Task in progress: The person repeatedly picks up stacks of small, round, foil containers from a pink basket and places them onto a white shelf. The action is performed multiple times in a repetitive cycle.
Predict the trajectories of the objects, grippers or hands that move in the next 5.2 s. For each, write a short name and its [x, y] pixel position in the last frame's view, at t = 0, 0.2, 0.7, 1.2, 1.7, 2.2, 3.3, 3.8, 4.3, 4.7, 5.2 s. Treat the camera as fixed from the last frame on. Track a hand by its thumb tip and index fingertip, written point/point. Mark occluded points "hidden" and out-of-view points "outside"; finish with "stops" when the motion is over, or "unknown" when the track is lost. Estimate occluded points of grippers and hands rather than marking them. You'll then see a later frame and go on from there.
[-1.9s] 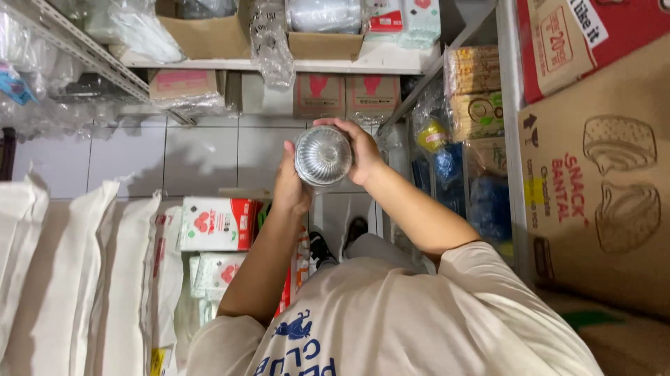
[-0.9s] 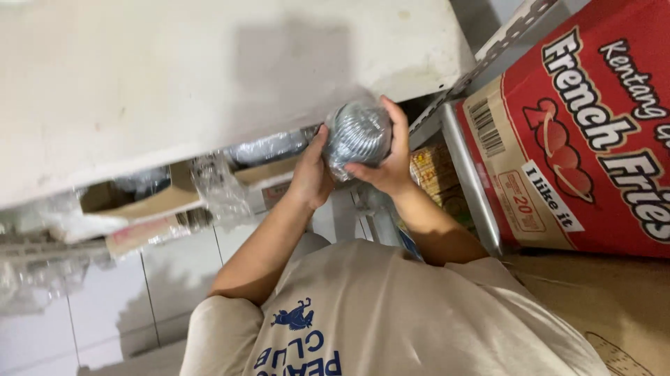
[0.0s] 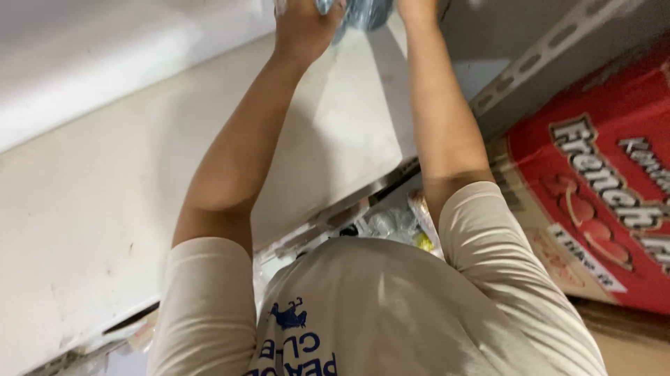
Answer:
plastic-wrapped stack of round foil cups: [361, 13] [353, 16] [335, 24] [319, 31] [319, 31] [319, 31] hidden hidden hidden hidden hidden
left hand: [341, 1]/outside [336, 8]/[321, 3] [322, 15]/[306, 8] [277, 53]/[269, 43] [183, 229]/[188, 208] [226, 349]/[225, 340] outside outside outside outside outside
right hand: [382, 2]/outside outside outside unknown

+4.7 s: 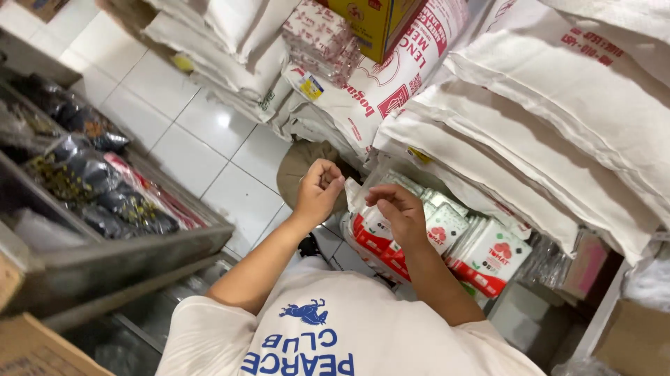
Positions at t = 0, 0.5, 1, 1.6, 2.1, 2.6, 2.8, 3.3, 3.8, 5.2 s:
plastic-wrapped stack of round foil cups: hidden hidden hidden hidden hidden outside outside [267, 31] [285, 69] [335, 164]
left hand: [342, 178]/[337, 176] [332, 181]/[328, 177] [319, 150]/[314, 148] [231, 40]/[232, 37] [193, 40]/[200, 44] [210, 42]/[221, 51] outside [241, 14]/[272, 18] [251, 65]/[282, 36] [326, 128]/[333, 146]
right hand: [381, 204]/[374, 193] [368, 188]/[362, 178] [356, 161]/[351, 150] outside outside outside outside [281, 26]/[303, 20] [323, 72]/[328, 60] [372, 165]/[361, 153]

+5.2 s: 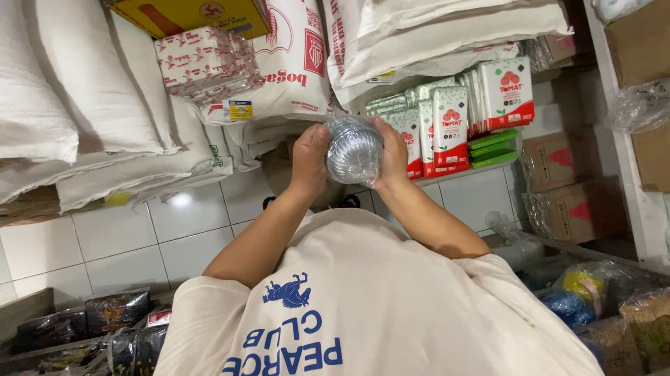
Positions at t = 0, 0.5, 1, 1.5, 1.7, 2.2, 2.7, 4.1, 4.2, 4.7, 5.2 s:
plastic-wrapped stack of round foil cups: [353, 149] [362, 149] [349, 176] [385, 170] [434, 149] [532, 137] [508, 163] outside outside outside outside
left hand: [320, 130]/[335, 137] [342, 132]/[350, 127] [339, 145]/[346, 156] [369, 138]/[391, 151] [404, 124]/[425, 132] [496, 123]/[504, 127] [494, 139]/[502, 143] [661, 139]/[656, 158] outside/[669, 167] outside outside
right hand: [382, 119]/[361, 120] [404, 137]/[383, 125] [386, 171]/[381, 151] [431, 164]/[426, 149] [452, 169]/[472, 146] [563, 152]/[580, 120] [549, 156]/[528, 143] outside outside outside outside

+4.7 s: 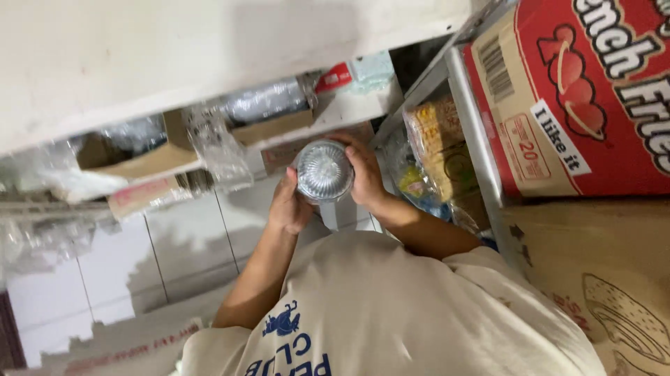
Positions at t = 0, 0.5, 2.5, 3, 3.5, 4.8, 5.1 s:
plastic-wrapped stack of round foil cups: [323, 171] [311, 85] hidden hidden hidden hidden hidden
left hand: [287, 171]/[313, 157] [271, 69]/[297, 69] outside unknown
right hand: [352, 150]/[332, 143] [348, 61]/[329, 51] unknown

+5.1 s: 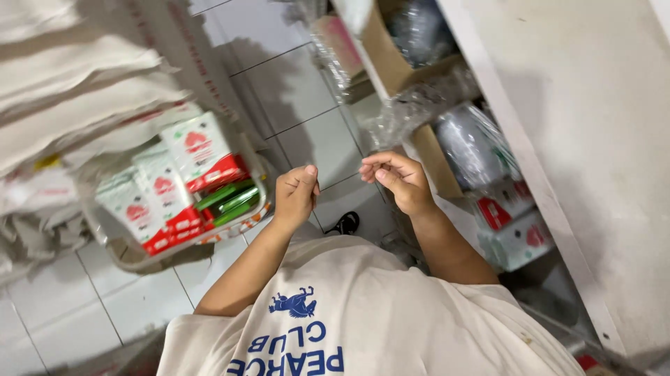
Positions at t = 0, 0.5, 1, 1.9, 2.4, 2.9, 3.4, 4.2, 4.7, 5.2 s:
left hand: [310, 168]/[314, 194] [164, 223]/[185, 236] [91, 252]/[110, 253] [49, 258]/[50, 256] outside outside outside outside outside outside
right hand: [378, 173]/[367, 162] [223, 211]/[206, 207] [138, 225]/[128, 226] [58, 234]/[53, 239] outside outside outside unknown

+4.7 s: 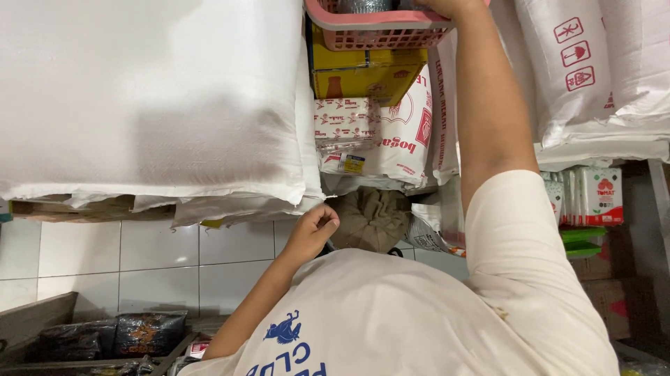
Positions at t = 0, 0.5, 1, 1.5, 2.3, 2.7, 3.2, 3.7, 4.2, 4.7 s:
plastic-wrapped stack of round foil cups: hidden [444, 55] [404, 196] [434, 211] [438, 206] [449, 215] [479, 217] [520, 251] [479, 248] [475, 276]
left hand: [336, 222]/[335, 223] [350, 207]/[352, 198] [388, 202]/[383, 183] [406, 201]/[415, 194] [405, 191]/[410, 183] [420, 201]/[428, 191] [470, 206]/[454, 189] [515, 232]/[513, 230] [464, 213]/[473, 222] [472, 245]/[472, 259]
right hand: [416, 6]/[428, 5] [462, 61]/[464, 12] [448, 192]/[414, 169] [457, 185]/[435, 179] [460, 218]/[448, 179] [471, 217]/[457, 184] [513, 200]/[490, 194] [542, 231]/[521, 224] [524, 246]/[509, 224] [511, 278]/[502, 260]

